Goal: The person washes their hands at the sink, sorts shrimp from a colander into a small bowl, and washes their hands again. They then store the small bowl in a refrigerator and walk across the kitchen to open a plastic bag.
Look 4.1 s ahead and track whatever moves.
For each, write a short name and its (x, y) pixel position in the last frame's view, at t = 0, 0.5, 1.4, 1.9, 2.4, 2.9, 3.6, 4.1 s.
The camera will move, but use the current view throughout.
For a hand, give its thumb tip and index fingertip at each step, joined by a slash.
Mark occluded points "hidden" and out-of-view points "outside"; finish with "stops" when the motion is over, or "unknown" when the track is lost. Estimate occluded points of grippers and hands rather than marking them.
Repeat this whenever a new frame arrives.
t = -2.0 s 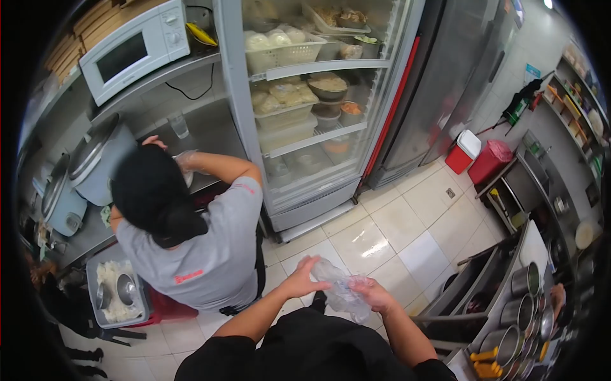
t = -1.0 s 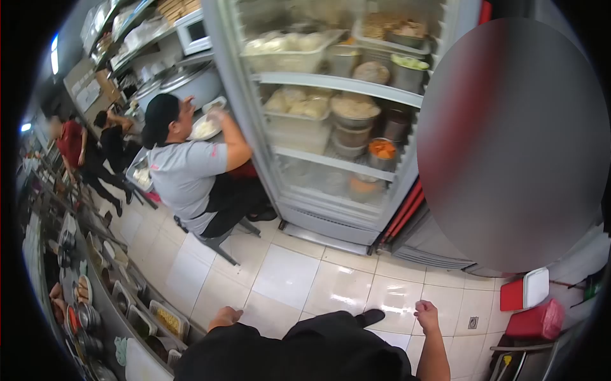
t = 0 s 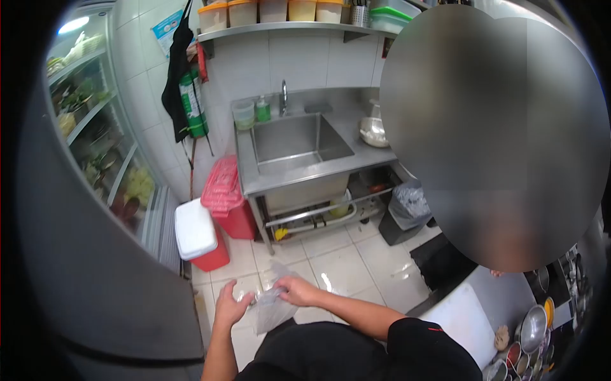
clear plastic bag: (273, 303) (269, 157) (317, 130) (338, 117) (348, 108) (354, 104) (354, 109) (354, 111)
raw peeled shrimp: hidden (361, 114) (370, 126) (372, 110) (357, 99) (375, 116) (370, 135) (374, 106)
left hand: (245, 293)/(235, 285) (264, 160)/(269, 159) (319, 133)/(311, 135) (334, 117)/(326, 117) (343, 102)/(345, 105) (345, 95)/(345, 99) (347, 102)/(345, 106) (347, 103)/(342, 107)
right hand: (280, 294)/(277, 286) (312, 169)/(323, 150) (366, 137)/(365, 130) (370, 112)/(368, 113) (351, 100)/(348, 100) (360, 93)/(358, 98) (361, 138)/(358, 134) (372, 110)/(371, 109)

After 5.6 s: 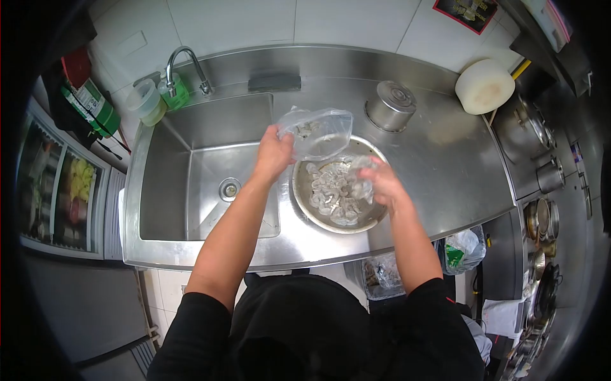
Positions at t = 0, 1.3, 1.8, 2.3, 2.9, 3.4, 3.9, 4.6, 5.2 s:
clear plastic bag: (316, 134) (313, 138) (321, 136) (305, 127) (300, 136) (301, 134) (301, 128) (309, 125) (300, 135)
raw peeled shrimp: (353, 181) (326, 197) (347, 185) (343, 198) (336, 201) (336, 199) (344, 191) (309, 130) (345, 207)
left hand: (291, 133)/(286, 129) (302, 156)/(298, 148) (296, 133)/(288, 124) (293, 124)/(290, 126) (306, 161)/(301, 147) (306, 159)/(303, 145) (300, 148)/(293, 139) (288, 126)/(288, 122) (308, 159)/(304, 148)
right hand: (357, 173)/(357, 159) (322, 215)/(315, 197) (346, 186)/(344, 179) (320, 126)/(319, 120) (328, 216)/(327, 216) (321, 210)/(328, 204) (337, 181)/(335, 184) (331, 133)/(330, 128) (346, 216)/(347, 214)

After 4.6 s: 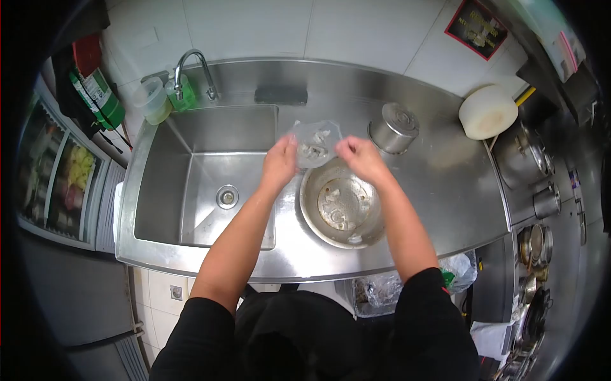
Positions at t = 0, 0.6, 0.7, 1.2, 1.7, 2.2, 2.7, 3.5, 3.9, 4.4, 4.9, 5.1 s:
clear plastic bag: (313, 144) (303, 152) (303, 151) (307, 145) (306, 138) (163, 135) (70, 179) (99, 198) (84, 189) (60, 218) (49, 249) (48, 252)
steel colander: (345, 203) (345, 203) (345, 203) (345, 203) (345, 203) (250, 176) (224, 197) (215, 199) stops
raw peeled shrimp: (313, 150) (342, 227) (347, 229) (357, 179) (312, 133) (160, 170) (79, 199) (103, 211) (92, 207) hidden hidden hidden
left hand: (292, 143)/(293, 138) (309, 177)/(306, 165) (309, 175)/(306, 164) (293, 152)/(291, 151) (279, 117)/(285, 121) (116, 91)/(129, 88) (40, 164)/(48, 159) (96, 219)/(88, 221) (79, 189)/(87, 192) (61, 230)/(59, 228) (37, 253)/(41, 252) unknown
right hand: (334, 153)/(333, 148) (342, 235)/(342, 234) (340, 237)/(345, 236) (354, 157)/(352, 171) (385, 176)/(398, 165) (292, 190)/(292, 188) (245, 207)/(249, 207) (98, 180)/(100, 177) (92, 192)/(94, 163) (66, 234)/(64, 227) (57, 260)/(50, 244) (59, 259)/(50, 236)

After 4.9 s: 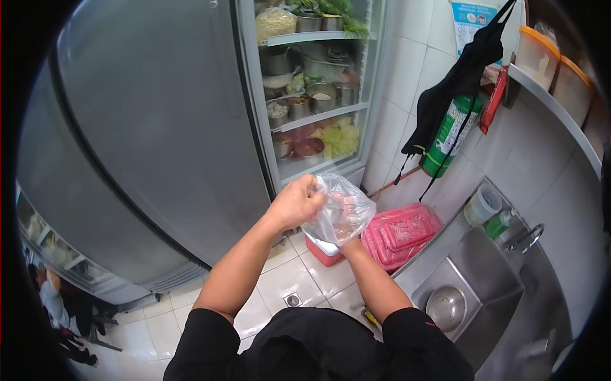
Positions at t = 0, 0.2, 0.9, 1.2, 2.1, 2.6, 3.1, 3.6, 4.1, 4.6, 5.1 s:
clear plastic bag: (337, 210) (319, 199) (271, 184) (258, 198) (282, 164) (320, 172) (315, 163) (234, 193) (210, 236) (194, 233) (145, 243)
raw peeled shrimp: hidden hidden (265, 200) (261, 217) (288, 195) (301, 185) (297, 188) (261, 212) (217, 243) (180, 245) (145, 245)
gray freezer door: (167, 129) (167, 129) (167, 129) (167, 129) (167, 129) (167, 129) (164, 148) (82, 234) (62, 225) stops
left hand: (325, 192)/(319, 192) (295, 169)/(304, 170) (250, 158)/(253, 159) (231, 171)/(233, 172) (275, 152)/(273, 148) (234, 100)/(223, 101) (204, 184)/(200, 190) (100, 325)/(90, 318) (176, 223)/(178, 196) (169, 231)/(167, 231) (184, 206)/(188, 202)
right hand: (318, 220)/(329, 197) (308, 213)/(334, 189) (296, 179)/(289, 175) (273, 176)/(273, 176) (280, 175)/(292, 150) (323, 159)/(313, 156) (312, 156)/(308, 160) (220, 189)/(221, 191) (176, 232)/(171, 222) (201, 225)/(202, 216) (152, 222)/(159, 220)

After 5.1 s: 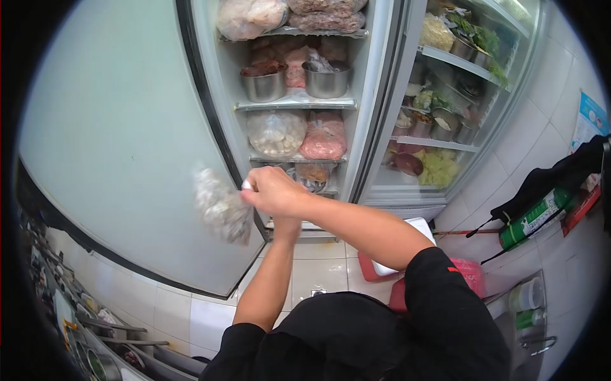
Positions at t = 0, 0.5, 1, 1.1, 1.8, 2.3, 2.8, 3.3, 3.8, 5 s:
clear plastic bag: (223, 207) (308, 224) (295, 247) (300, 253) (299, 254) (308, 253) (273, 222) (258, 210) (265, 92) hidden
raw peeled shrimp: (223, 209) (259, 232) (297, 255) (303, 258) (302, 260) (286, 244) (272, 229) (258, 214) (264, 93) hidden
left hand: (287, 184)/(290, 180) (305, 209)/(305, 222) (278, 228)/(287, 210) (281, 234)/(286, 220) (277, 228)/(270, 225) (281, 233)/(282, 227) (324, 222)/(326, 219) (247, 216)/(253, 208) (239, 119)/(229, 105) (275, 293)/(270, 293)
right hand: (247, 191)/(256, 191) (309, 213)/(311, 210) (294, 232)/(297, 225) (296, 232)/(299, 227) (291, 229)/(293, 223) (295, 227)/(294, 225) (284, 249)/(283, 229) (259, 221)/(263, 196) (275, 93)/(265, 86) (281, 14)/(286, 11)

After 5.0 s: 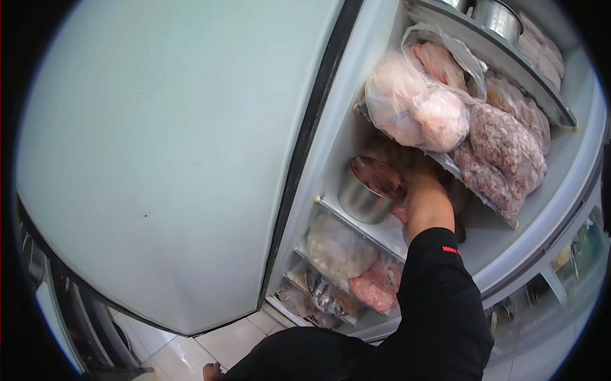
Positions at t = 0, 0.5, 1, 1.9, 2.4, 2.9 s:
gray freezer door: (167, 162) (167, 162) (167, 162) (189, 130) (196, 179) (274, 216)

